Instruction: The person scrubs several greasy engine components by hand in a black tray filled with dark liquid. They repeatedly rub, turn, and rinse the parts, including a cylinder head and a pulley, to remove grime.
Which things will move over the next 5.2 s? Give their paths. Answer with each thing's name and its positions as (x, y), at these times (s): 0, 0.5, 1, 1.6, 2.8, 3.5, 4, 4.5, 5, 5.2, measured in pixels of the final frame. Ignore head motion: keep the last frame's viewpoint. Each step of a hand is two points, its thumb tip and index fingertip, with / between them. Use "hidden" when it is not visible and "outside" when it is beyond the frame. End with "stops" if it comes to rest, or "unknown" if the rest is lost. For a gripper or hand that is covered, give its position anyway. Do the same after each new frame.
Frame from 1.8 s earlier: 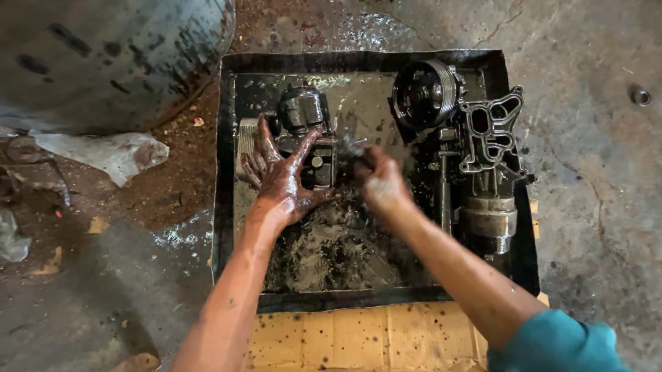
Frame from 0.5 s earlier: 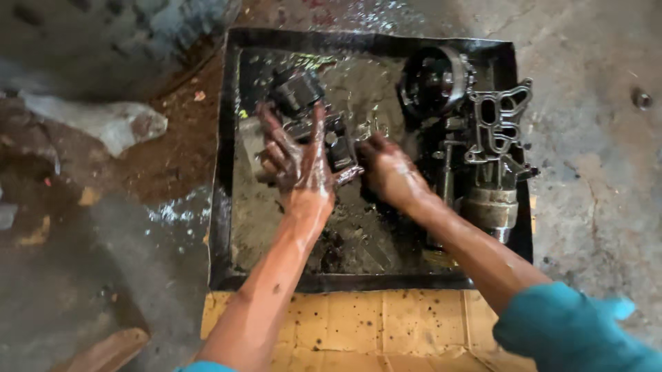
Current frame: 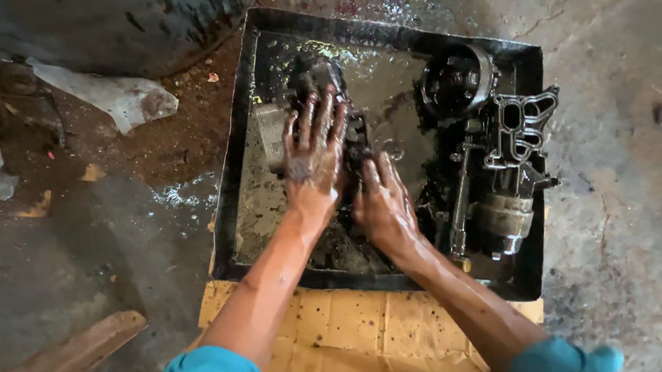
oil filter housing with finned cooler: (316, 124) (310, 118) (318, 121) (319, 140) (348, 148) (334, 145) (329, 142) (327, 135) (317, 147) (321, 147)
dark oily scrubbing rag: (362, 165) (355, 153) (382, 159) (380, 88) (370, 105) (369, 105) (397, 91) (345, 115) (334, 137) (377, 105)
left hand: (326, 148)/(344, 97) (323, 141)/(339, 94) (335, 153)/(347, 94) (336, 77)/(302, 43) (371, 189)/(338, 109) (370, 184)/(342, 107) (339, 183)/(341, 114) (323, 178)/(305, 102) (332, 189)/(302, 125) (343, 198)/(306, 128)
right hand: (359, 184)/(370, 141) (362, 172)/(371, 126) (395, 173)/(400, 140) (379, 122)/(371, 92) (389, 111)/(370, 95) (390, 133)/(364, 102) (393, 109)/(392, 81) (360, 140)/(354, 109) (344, 165)/(323, 139) (376, 127)/(368, 108)

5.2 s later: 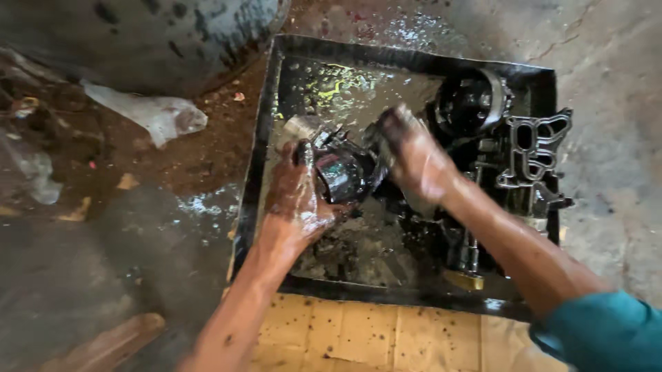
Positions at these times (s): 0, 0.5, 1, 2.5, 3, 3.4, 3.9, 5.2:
oil filter housing with finned cooler: (333, 168) (323, 168) (326, 167) (339, 158) (351, 148) (347, 156) stops
dark oily scrubbing rag: (385, 129) (396, 158) (393, 146) (354, 143) (387, 130) (354, 142) (351, 136) (351, 133)
left hand: (354, 215)/(319, 152) (341, 234)/(313, 182) (297, 223)/(286, 187) (323, 189)/(294, 117) (317, 167)/(306, 135) (322, 181)/(312, 120) (330, 183)/(307, 123) (343, 176)/(305, 112)
right hand: (385, 149)/(377, 132) (410, 171)/(393, 145) (394, 147)/(378, 131) (359, 158)/(349, 154) (368, 154)/(356, 145) (365, 133)/(358, 126) (367, 96)/(353, 105) (344, 145)/(343, 132)

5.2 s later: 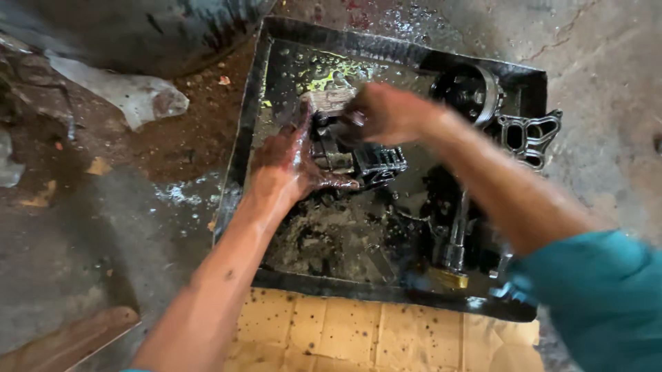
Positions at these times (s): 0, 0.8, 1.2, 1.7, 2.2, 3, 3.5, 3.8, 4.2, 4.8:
oil filter housing with finned cooler: (346, 148) (351, 161) (346, 163) (352, 160) (343, 154) (348, 153) (342, 146) (340, 146) (339, 143) (349, 143)
dark oily scrubbing rag: (350, 124) (372, 140) (343, 142) (355, 134) (340, 135) (401, 127) (377, 136) (391, 137) (367, 143) (344, 170)
left hand: (340, 167)/(303, 100) (301, 115)/(328, 120) (333, 203)/(301, 115) (341, 168)/(311, 106) (307, 106)/(323, 110) (350, 198)/(297, 103) (327, 198)/(299, 138) (324, 199)/(306, 161) (342, 188)/(318, 161) (344, 187)/(320, 145)
right hand: (342, 135)/(341, 123) (369, 153)/(362, 141) (356, 149)/(354, 136) (361, 149)/(360, 126) (334, 141)/(339, 136) (411, 141)/(404, 128) (393, 162)/(368, 133) (380, 166)/(351, 149) (369, 153)/(360, 144) (348, 187)/(334, 153)

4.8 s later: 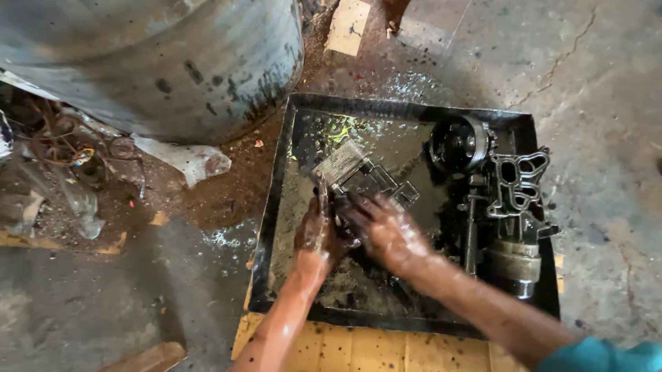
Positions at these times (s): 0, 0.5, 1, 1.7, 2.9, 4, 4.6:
oil filter housing with finned cooler: (360, 188) (361, 188) (350, 204) (375, 170) (366, 174) (357, 169) (360, 170)
dark oily scrubbing rag: (357, 212) (396, 189) (401, 186) (412, 166) (388, 184) (393, 166) (384, 173)
left hand: (359, 226)/(335, 192) (366, 231)/(321, 187) (329, 173)/(330, 159) (372, 195)/(351, 129) (395, 186)/(363, 133) (355, 169)/(359, 137) (368, 162)/(357, 131)
right hand: (362, 226)/(347, 198) (392, 199)/(381, 180) (415, 174)/(403, 171) (421, 172)/(409, 148) (399, 187)/(397, 162) (398, 174)/(407, 144) (390, 194)/(387, 173)

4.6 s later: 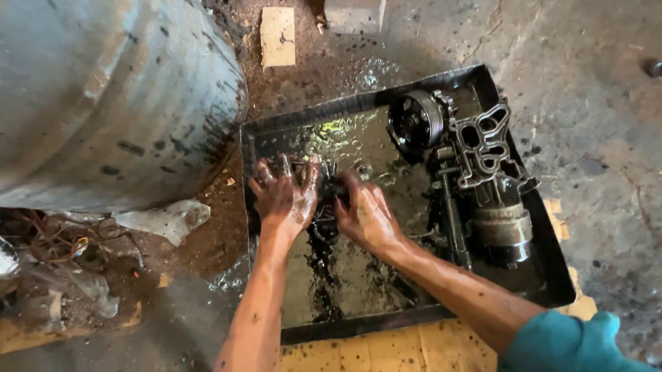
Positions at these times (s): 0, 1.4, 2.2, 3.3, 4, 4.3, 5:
oil filter housing with finned cooler: (314, 192) (325, 196) (328, 199) (313, 193) (299, 192) (300, 196) (309, 197)
dark oily scrubbing rag: (337, 189) (371, 187) (375, 191) (337, 176) (352, 176) (326, 158) (357, 177)
left hand: (318, 184)/(301, 155) (324, 180)/(329, 159) (332, 173)/(320, 149) (305, 173)/(297, 142) (280, 159)/(269, 139) (282, 159)/(269, 141) (297, 161)/(283, 141)
right hand: (348, 209)/(341, 188) (373, 198)/(368, 189) (388, 194)/(380, 180) (346, 195)/(329, 175) (359, 190)/(355, 168) (324, 171)/(328, 142) (372, 182)/(361, 158)

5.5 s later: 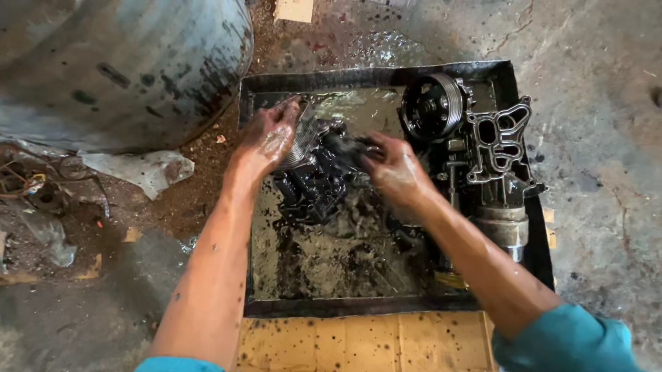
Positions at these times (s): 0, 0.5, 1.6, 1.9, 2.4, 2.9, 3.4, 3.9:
oil filter housing with finned cooler: (310, 167) (300, 170) (317, 185) (317, 191) (316, 175) (313, 184) (312, 171) (282, 145)
dark oily scrubbing rag: (354, 151) (314, 149) (312, 182) (304, 167) (304, 143) (300, 152) (381, 133) (360, 149)
left hand: (288, 107)/(292, 135) (284, 106)/(295, 115) (341, 196)/(315, 129) (289, 152)/(310, 140) (329, 193)/(317, 135) (308, 176)/(324, 141) (346, 188)/(284, 149) (304, 155)/(253, 100)
right hand: (371, 177)/(360, 149) (318, 157)/(315, 123) (333, 187)/(311, 176) (336, 166)/(289, 148) (311, 158)/(291, 143) (311, 155)/(301, 147) (389, 135)/(384, 123) (362, 185)/(350, 154)

